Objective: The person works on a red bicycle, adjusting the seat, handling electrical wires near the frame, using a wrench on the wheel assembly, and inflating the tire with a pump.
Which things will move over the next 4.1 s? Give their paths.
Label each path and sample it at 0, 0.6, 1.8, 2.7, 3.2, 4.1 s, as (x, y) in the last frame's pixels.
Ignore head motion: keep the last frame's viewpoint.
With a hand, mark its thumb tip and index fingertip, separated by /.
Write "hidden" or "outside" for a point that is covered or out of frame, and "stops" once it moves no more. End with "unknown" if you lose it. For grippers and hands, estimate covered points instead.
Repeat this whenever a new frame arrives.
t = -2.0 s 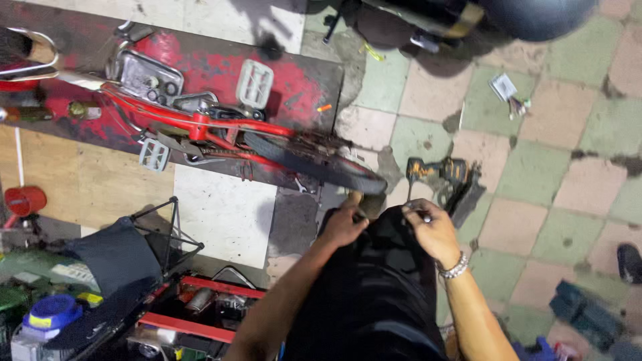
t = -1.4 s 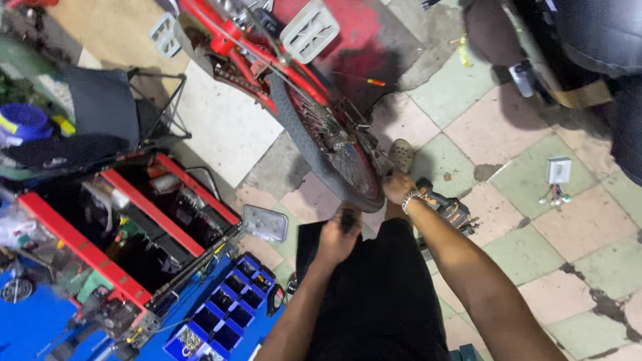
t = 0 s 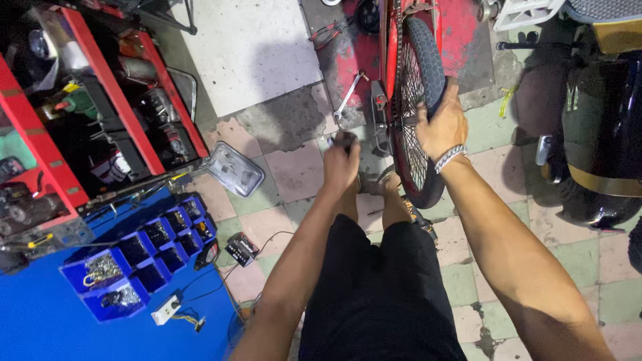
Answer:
red bicycle: (401, 50) (398, 52) outside outside outside outside
left hand: (357, 143)/(351, 143) (379, 104)/(372, 106) (331, 118)/(327, 130) outside unknown
right hand: (421, 104)/(452, 75) (425, 105)/(454, 78) (417, 86)/(444, 63) outside (412, 2)/(391, 30) outside/(347, 22)

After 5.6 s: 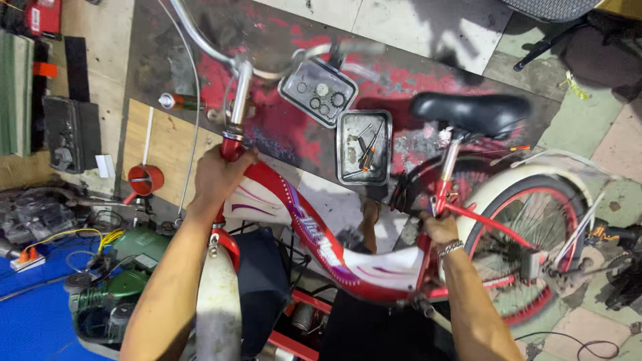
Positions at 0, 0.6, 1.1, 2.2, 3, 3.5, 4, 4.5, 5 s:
red bicycle: (346, 263) (350, 186) (350, 135) (372, 167) (415, 250) (413, 258) (398, 243) (388, 247) (399, 275)
silver combination wrench: hidden hidden hidden hidden hidden hidden (576, 270) (577, 276) (573, 318)
left hand: (253, 154)/(241, 163) (218, 146)/(203, 139) (252, 124)/(232, 108) (35, 276)/outside (206, 341)/(171, 340) (246, 338)/(196, 328) (246, 313)/(193, 313) (252, 314)/(199, 306) outside
right hand: (422, 213)/(425, 217) (442, 170)/(446, 172) (432, 157)/(425, 156) (439, 147)/(439, 148) (496, 259)/(481, 257) (618, 229)/(603, 212) (614, 206)/(588, 199) (613, 213)/(589, 205) (600, 263)/(573, 248)

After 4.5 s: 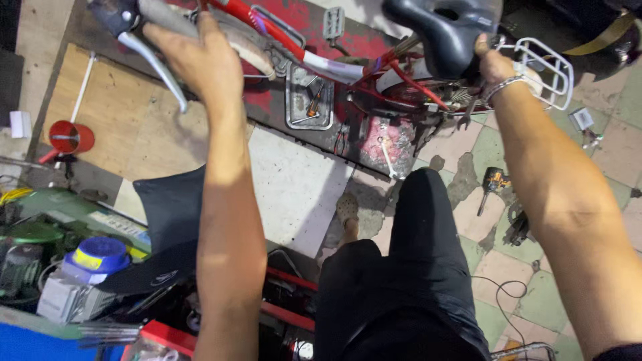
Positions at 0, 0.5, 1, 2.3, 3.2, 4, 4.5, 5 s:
red bicycle: (326, 66) (334, 72) (354, 74) (401, 41) (459, 1) outside outside outside
silver combination wrench: (468, 110) (468, 140) (478, 137) (529, 194) (574, 95) (577, 89) (576, 88) (582, 85)
left hand: (206, 23)/(156, 20) (208, 107)/(156, 108) (256, 121)/(243, 120) (471, 139)/(458, 136) (479, 76)/(439, 94) (481, 75)/(439, 95) (474, 90)/(446, 102) (407, 99)/(389, 107)
right hand: (479, 33)/(469, 49) (476, 70)/(463, 83) (480, 63)/(463, 81) (527, 162)/(520, 175) (574, 89)/(569, 98) (568, 90)/(576, 99) (568, 88)/(574, 98) (574, 83)/(578, 93)

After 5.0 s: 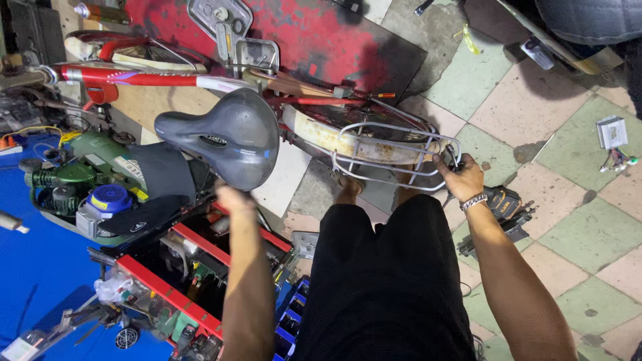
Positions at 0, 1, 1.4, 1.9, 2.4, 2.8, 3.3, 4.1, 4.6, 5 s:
red bicycle: (221, 85) (206, 77) (195, 79) (196, 84) (164, 143) (164, 143) (228, 86) (233, 84) (243, 91) (259, 93)
silver combination wrench: (452, 158) hidden hidden hidden (462, 142) (462, 130) (393, 85) hidden hidden hidden
left hand: (219, 168)/(227, 160) (190, 124)/(192, 121) (190, 119)/(192, 117) (190, 122)/(190, 124) (238, 191)/(235, 193) (308, 188)/(306, 186) (306, 110)/(289, 132) (294, 109)/(286, 111) (292, 108)/(286, 111) (300, 112)/(292, 111)
right hand: (433, 159)/(455, 163) (405, 156)/(430, 164) (398, 154)/(413, 158) (415, 149)/(420, 164) (448, 143)/(453, 152) (488, 132)/(486, 129) (411, 93)/(419, 92) (394, 96)/(393, 92) (403, 101)/(405, 98) (402, 102)/(400, 97)

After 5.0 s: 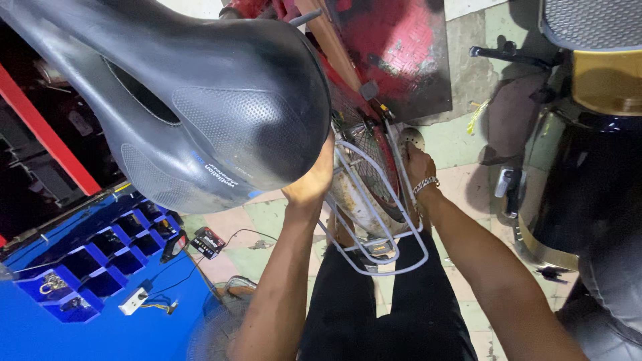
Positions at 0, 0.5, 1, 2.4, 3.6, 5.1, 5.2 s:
red bicycle: (311, 90) (311, 81) (309, 85) (392, 148) stops
silver combination wrench: hidden hidden hidden (425, 219) (279, 98) hidden hidden
left hand: (330, 131)/(318, 114) (330, 130)/(315, 116) (327, 133)/(310, 116) (279, 257)/(257, 239) (295, 121)/(288, 111) outside outside
right hand: (407, 154)/(407, 145) (405, 144)/(410, 142) (392, 133)/(397, 136) (425, 232)/(429, 240) (370, 274)/(376, 273) unknown

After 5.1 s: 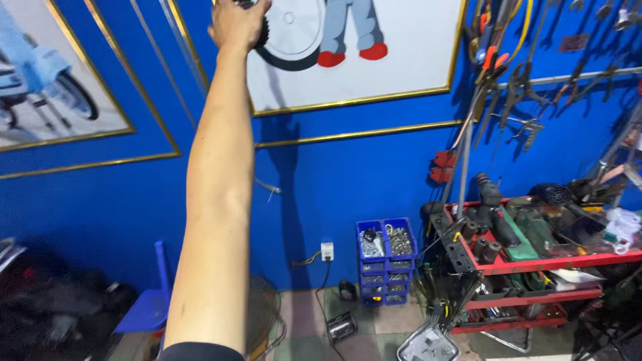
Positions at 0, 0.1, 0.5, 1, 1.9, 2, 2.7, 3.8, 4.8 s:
tire inflator with gauge and blue hose: (251, 15) (266, 24) (401, 279) outside outside outside outside outside outside
orange air hose: hidden hidden (341, 160) outside outside outside outside outside outside
left hand: (269, 4)/outside (280, 17)/(249, 4) (419, 298)/(401, 281) outside outside outside outside outside outside

